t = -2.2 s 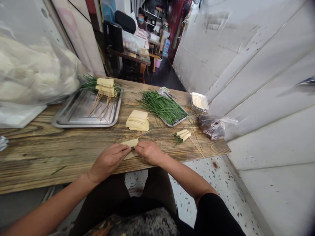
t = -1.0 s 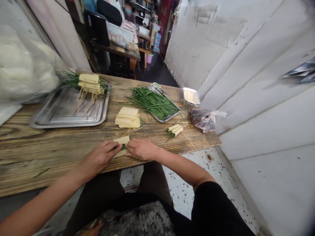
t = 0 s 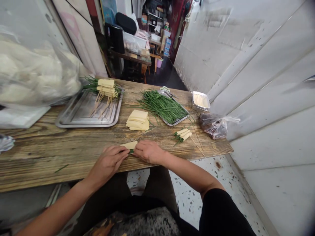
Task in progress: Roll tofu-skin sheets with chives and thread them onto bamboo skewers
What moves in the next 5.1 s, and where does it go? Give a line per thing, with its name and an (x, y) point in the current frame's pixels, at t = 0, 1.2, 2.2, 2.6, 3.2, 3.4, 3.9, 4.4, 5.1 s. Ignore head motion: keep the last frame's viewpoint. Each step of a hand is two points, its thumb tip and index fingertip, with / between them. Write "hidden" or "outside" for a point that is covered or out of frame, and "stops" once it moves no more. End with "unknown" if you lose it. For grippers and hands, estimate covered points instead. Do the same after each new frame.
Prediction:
tofu-skin sheet with chive filling: (130, 147) (125, 155) (124, 154) (124, 154) (124, 154) stops
left hand: (125, 155)/(131, 153) (123, 163)/(129, 163) (121, 162)/(127, 158) (119, 163)/(131, 160) (119, 162)/(124, 162) (119, 166)/(125, 161) stops
right hand: (131, 156)/(136, 154) (135, 152)/(122, 152) (126, 160)/(129, 162) (126, 161)/(128, 159) (126, 164)/(128, 163) (126, 163)/(129, 164) (125, 161)/(130, 163) (122, 162)/(129, 162) (124, 159)/(126, 160)

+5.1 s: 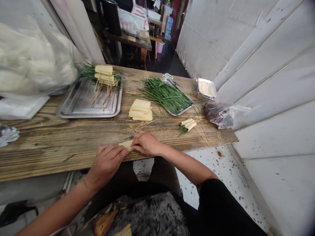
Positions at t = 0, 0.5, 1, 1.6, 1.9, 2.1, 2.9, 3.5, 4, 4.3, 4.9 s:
tofu-skin sheet with chive filling: (127, 145) (126, 145) (126, 144) (126, 144) (126, 144) (125, 144) (127, 143) (127, 142) (132, 140) (132, 138) (132, 137)
skewer of tofu-skin chive rolls: (188, 125) (188, 125) (188, 125) (188, 125) (188, 125) (188, 125) (188, 125) (188, 125) (188, 125) (189, 125) (154, 148)
left hand: (124, 155)/(129, 152) (125, 153)/(129, 151) (122, 155)/(129, 150) (122, 153)/(130, 149) (122, 154)/(128, 147) (122, 157)/(131, 149) (123, 153)/(131, 148) (126, 148)/(130, 144) (125, 147)/(131, 142) (128, 142)/(130, 142) unknown
right hand: (129, 149)/(131, 150) (129, 151)/(132, 151) (128, 149)/(135, 152) (129, 150)/(132, 150) (128, 148)/(133, 149) (128, 150)/(133, 150) (127, 148)/(134, 148) (129, 145)/(130, 144) (194, 132)/(195, 127) (201, 132)/(198, 134) (174, 156)/(169, 157)

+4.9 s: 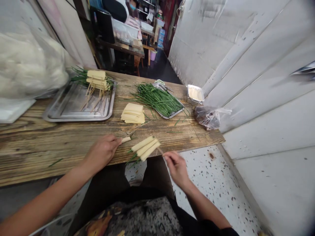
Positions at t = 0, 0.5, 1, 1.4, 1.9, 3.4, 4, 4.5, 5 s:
tofu-skin sheet with chive filling: (124, 140) (124, 139) (124, 139) (125, 139) (124, 139) (152, 125) (154, 123) stops
skewer of tofu-skin chive rolls: (146, 148) (129, 154) (128, 154) (128, 153) (126, 151) (155, 128) (158, 126) stops
single bamboo skewer: hidden hidden hidden hidden hidden hidden hidden (197, 134) (177, 138)
right hand: (166, 156)/(161, 157) (147, 165)/(141, 167) (145, 164)/(142, 169) (147, 162)/(143, 167) (146, 161)/(143, 168) (154, 124)/(155, 125) (176, 118)/(176, 120) (201, 139)/(199, 140) (184, 149)/(182, 154)

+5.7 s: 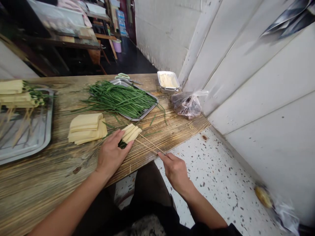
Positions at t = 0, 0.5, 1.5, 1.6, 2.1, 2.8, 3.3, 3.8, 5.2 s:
single bamboo skewer: (147, 147) (147, 148) (146, 148) (145, 148) (145, 148) (144, 146) (143, 146) (142, 145) (140, 144)
left hand: (130, 140)/(126, 132) (130, 142)/(127, 135) (130, 142)/(129, 137) stops
right hand: (164, 158)/(157, 154) (163, 159)/(156, 155) (161, 158)/(154, 154) (161, 158)/(154, 154) (159, 158)/(153, 154) (158, 155)/(154, 155) (156, 154)/(152, 154) (153, 153)/(149, 154) (148, 151)/(145, 152)

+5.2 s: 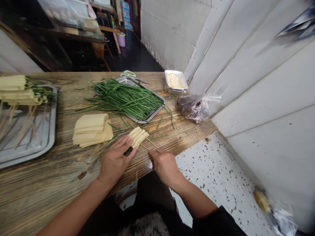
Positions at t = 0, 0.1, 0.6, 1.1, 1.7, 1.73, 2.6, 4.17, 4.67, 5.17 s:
tofu-skin sheet with chive filling: (134, 132) (134, 132) (134, 132) (134, 132) (117, 141) (111, 138) outside hidden hidden hidden
skewer of tofu-skin chive rolls: (138, 136) (138, 136) (139, 136) (137, 136) (128, 142) (123, 140) outside hidden outside outside
single bamboo skewer: (146, 148) (146, 148) (144, 147) (148, 151) (140, 167) (133, 165) outside hidden hidden outside
bundle of bamboo skewers: hidden hidden hidden hidden hidden hidden hidden hidden (50, 77) (153, 140)
left hand: (135, 147)/(135, 140) (135, 147)/(135, 140) (135, 147)/(135, 140) (133, 150)/(129, 138) (7, 209)/(7, 191) (2, 209)/(4, 191) (13, 197)/(30, 181) unknown
right hand: (154, 156)/(150, 156) (154, 156)/(149, 156) (151, 154)/(147, 154) (155, 153)/(156, 148) (149, 167)/(157, 166) (144, 168)/(153, 165) outside unknown

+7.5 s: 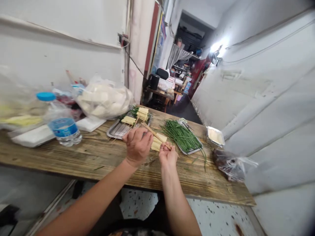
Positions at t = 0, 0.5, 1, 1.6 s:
bundle of bamboo skewers: (155, 134) (154, 134) (148, 135) (147, 140)
left hand: (150, 133)/(150, 135) (149, 137)/(152, 135) (144, 137)/(147, 137) (142, 141)/(147, 139)

